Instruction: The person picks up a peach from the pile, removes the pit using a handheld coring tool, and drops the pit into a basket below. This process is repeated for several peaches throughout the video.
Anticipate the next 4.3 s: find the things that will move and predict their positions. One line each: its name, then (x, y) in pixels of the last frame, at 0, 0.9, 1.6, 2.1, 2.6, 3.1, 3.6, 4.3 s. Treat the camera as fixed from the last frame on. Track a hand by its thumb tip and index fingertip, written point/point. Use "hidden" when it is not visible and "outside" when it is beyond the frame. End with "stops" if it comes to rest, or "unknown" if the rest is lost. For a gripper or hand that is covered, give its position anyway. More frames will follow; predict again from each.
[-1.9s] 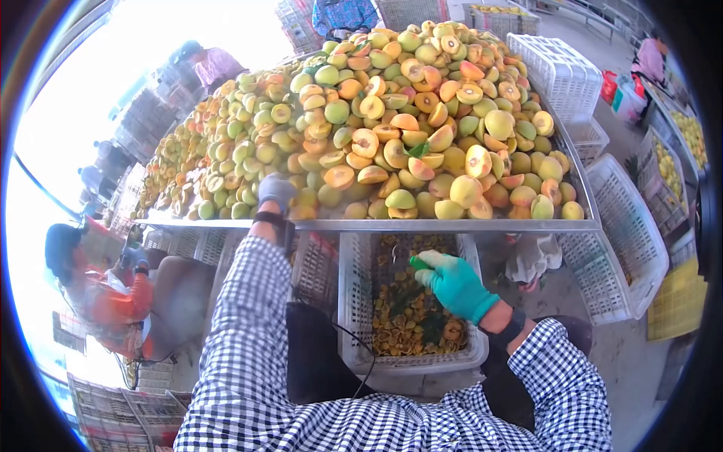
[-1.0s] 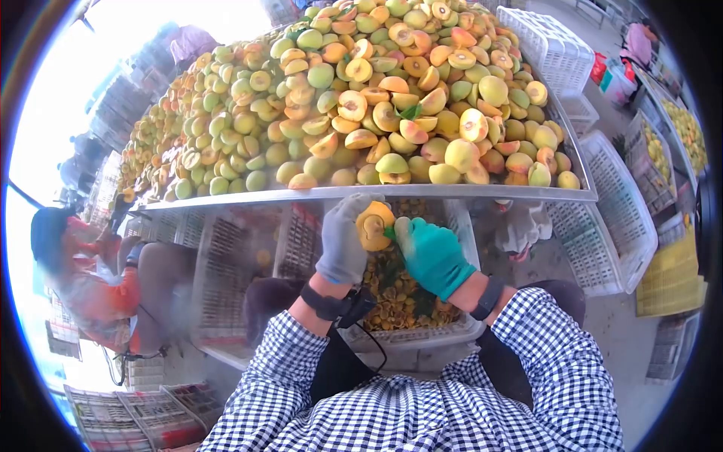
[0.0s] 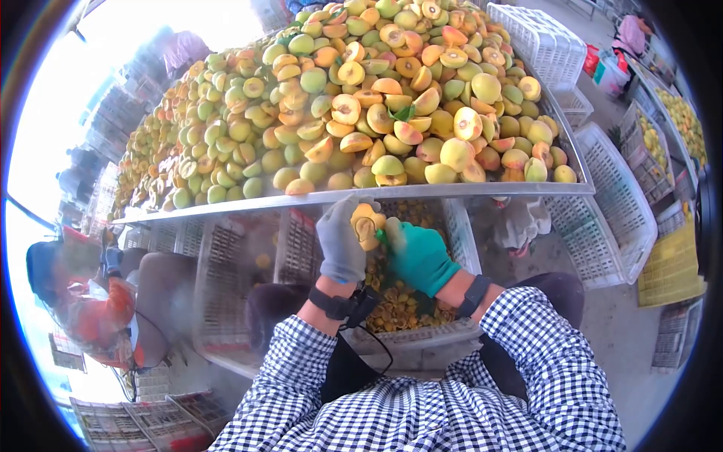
green-handled coring tool: (381, 235) (379, 246) (390, 259) (397, 265) (397, 237) (389, 268) (446, 251) (414, 225)
yellow peach half: (366, 226) (375, 228) (390, 239) (400, 236) (374, 219) (303, 231) hidden hidden
round yellow peach half: (456, 155) (456, 155) (456, 155) (456, 155) (456, 155) (456, 155) (459, 140) (397, 217)
left hand: (348, 198)/(366, 198) (365, 203)/(376, 205) (390, 207)/(405, 218) (389, 200)/(411, 210) (353, 195)/(372, 187) (294, 204)/(300, 198) (475, 146)/(462, 124) (384, 183)/(402, 193)
right hand: (388, 239)/(390, 230) (376, 253)/(381, 245) (382, 290)/(386, 288) (390, 303)/(394, 301) (390, 255)/(396, 236) (396, 280)/(397, 265) (455, 257)/(455, 248) (417, 238)/(425, 221)

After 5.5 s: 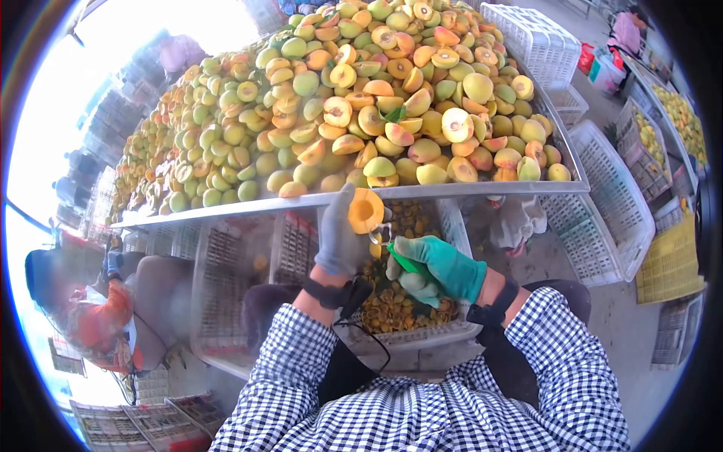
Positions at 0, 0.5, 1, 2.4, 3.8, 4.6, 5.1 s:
green-handled coring tool: (394, 251) (383, 239) (418, 245) (388, 223) (399, 250) (403, 225) (392, 246)
orange peach half: (348, 145) (348, 145) (348, 145) (373, 219) (388, 224) (378, 216) (379, 221)
left hand: (348, 185)/(377, 195) (342, 195)/(360, 196) (275, 196)/(259, 181) (352, 188)/(368, 202) (371, 200)/(389, 201) (358, 194)/(382, 198) (359, 204)/(378, 201)
right hand: (399, 244)/(397, 277) (392, 255)/(390, 237) (419, 258)/(429, 250) (391, 235)/(401, 223) (399, 226)/(394, 269) (404, 238)/(409, 227) (394, 263)/(391, 247)

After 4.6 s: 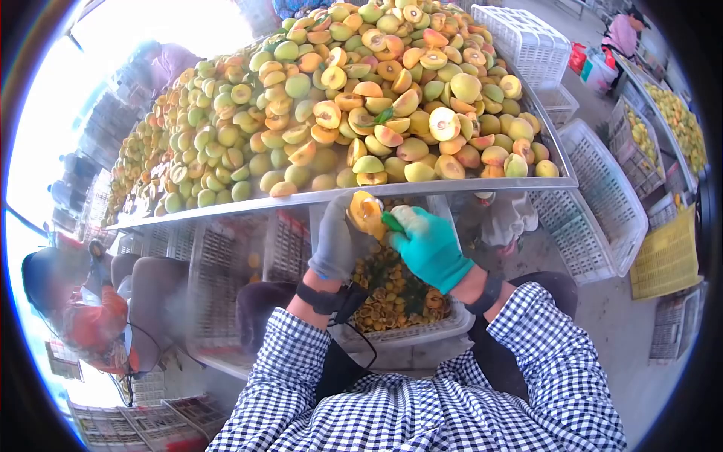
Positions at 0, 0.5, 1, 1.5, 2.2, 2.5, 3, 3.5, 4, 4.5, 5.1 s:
green-handled coring tool: (390, 220) (380, 241) (418, 261) (431, 237) (389, 235) (381, 242) (380, 253) (388, 267) (389, 267) (382, 245) (393, 265)
pale yellow peach half: (444, 123) (444, 123) (444, 123) (455, 124) (373, 231) (365, 236) (369, 237) (382, 248) (389, 243) (365, 232) hidden
left hand: (346, 191)/(370, 195) (348, 201)/(366, 198) (269, 212)/(253, 199) (453, 129)/(458, 106) (353, 186)/(386, 212) (354, 194)/(374, 215) (373, 201)/(384, 217) (387, 214)/(396, 233) (385, 202)/(406, 225) (349, 201)/(369, 206) (293, 185)/(278, 181)
right hand: (392, 234)/(396, 222) (382, 257)/(379, 242) (426, 263)/(427, 258) (437, 244)/(439, 238) (403, 235)/(408, 230) (387, 243)/(389, 236) (370, 285)/(374, 281) (376, 298)/(389, 297) (386, 294)/(392, 293) (381, 260)/(387, 245) (403, 274)/(403, 259)

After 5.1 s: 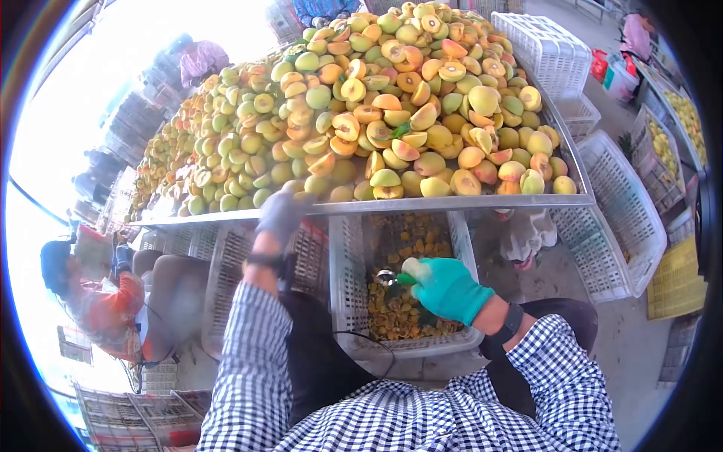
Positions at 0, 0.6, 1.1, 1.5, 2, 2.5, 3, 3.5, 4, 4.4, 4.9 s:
green-handled coring tool: (403, 279) (395, 249) (394, 257) (396, 255) (387, 263) (382, 271) (394, 289) (376, 270) (406, 269) (400, 225) (393, 248)
orange peach half: (302, 199) (380, 240) (385, 254) (385, 253) (380, 253) (388, 258) (376, 235) (373, 248) hidden hidden hidden
orange peach half: (322, 165) (322, 165) (322, 165) (322, 165) (322, 165) (322, 165) (322, 165) (322, 165) (323, 165) (345, 182) (378, 244)
peach pit: hidden (377, 243) (379, 255) (380, 254) (382, 257) (383, 260) (384, 263) hidden hidden hidden hidden
left hand: (310, 196)/(297, 191) (354, 204)/(389, 227) (374, 220)/(384, 249) (376, 218)/(384, 251) (360, 219)/(386, 226) (380, 225)/(396, 250) (356, 207)/(385, 213) (355, 225)/(375, 224) (330, 158)/(319, 168) (348, 179)/(355, 174) (364, 213)/(386, 223)
right hand: (412, 288)/(413, 273) (400, 258)/(407, 244) (400, 266)/(409, 257) (401, 261)/(410, 252) (384, 263)/(399, 267) (385, 269)/(391, 304) (391, 279)/(397, 302) (376, 282)/(377, 270) (414, 279)/(413, 265) (399, 242)/(406, 226) (406, 248)/(408, 241)

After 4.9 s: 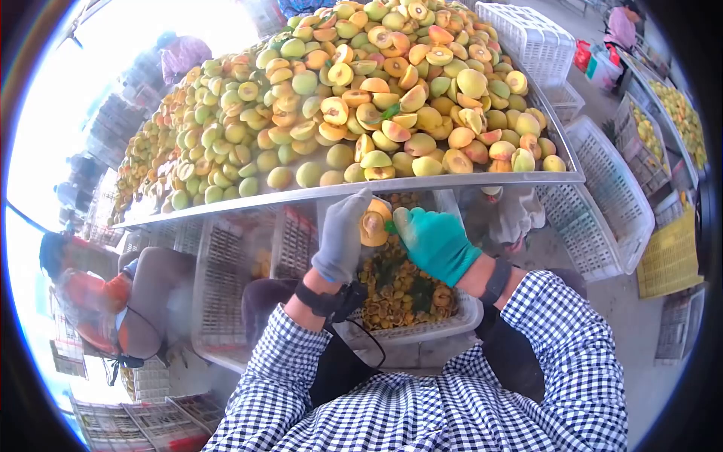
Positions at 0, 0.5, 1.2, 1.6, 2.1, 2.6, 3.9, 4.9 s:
green-handled coring tool: (390, 227) (384, 242) (386, 251) (392, 262) (396, 261) (413, 243) (425, 237) (422, 240)
orange peach half: (375, 223) (372, 227) (381, 231) (388, 243) (387, 236) (366, 240) (415, 225) hidden
red-blushed peach half: (395, 131) (395, 131) (395, 131) (395, 131) (395, 131) (395, 131) (395, 131) (385, 118)
peach pit: (374, 223) (375, 226) (377, 232) (381, 238) (386, 245) (394, 233) hidden hidden
left hand: (360, 191)/(383, 202) (366, 198)/(379, 203) (381, 192)/(395, 212) (394, 203)/(407, 229) (377, 201)/(399, 222) (371, 238)/(374, 225) (416, 228)/(424, 214) (398, 126)/(384, 119)
right hand: (404, 226)/(405, 219) (377, 263)/(379, 255) (382, 284)/(389, 280) (389, 296)/(394, 292) (397, 298)/(397, 288) (416, 259)/(412, 242) (429, 254)/(421, 249) (427, 255)/(429, 236)

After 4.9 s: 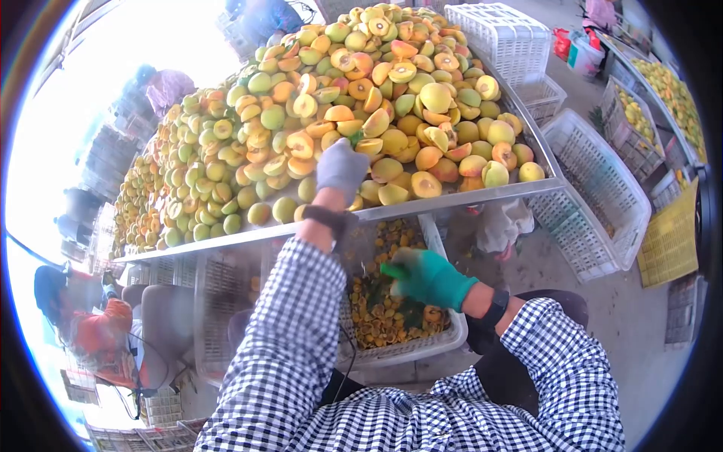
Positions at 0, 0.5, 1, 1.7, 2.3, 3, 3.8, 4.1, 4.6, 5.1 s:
green-handled coring tool: (390, 270) (360, 254) (336, 272) (373, 265) (349, 242) (344, 260) (345, 273) (349, 279) (352, 286) (364, 302)
red-blushed peach half: (347, 149) (339, 248) (329, 256) hidden hidden hidden hidden hidden hidden hidden
yellow peach half: (303, 213) (303, 213) (303, 213) (318, 208) (311, 225) (330, 263) (337, 274) (340, 272) (346, 274) (332, 262)
peach pit: hidden hidden hidden hidden (309, 224) (327, 264) hidden hidden hidden (338, 284)
left hand: (360, 155)/(347, 149) (319, 223)/(349, 218) (307, 229)/(334, 234) (317, 208)/(312, 207) (289, 203)/(321, 199) (306, 219)/(340, 242) (322, 238)/(343, 255) (327, 235)/(349, 256) (330, 231)/(357, 263) (311, 226)/(350, 258)
right hand: (395, 284)/(397, 266) (367, 264)/(374, 252) (336, 274)/(340, 287) (380, 276)/(384, 265) (352, 261)/(358, 239) (358, 264)/(353, 245) (340, 283)/(347, 291) (346, 285)/(350, 304) (347, 279)/(357, 311) (352, 284)/(369, 326)

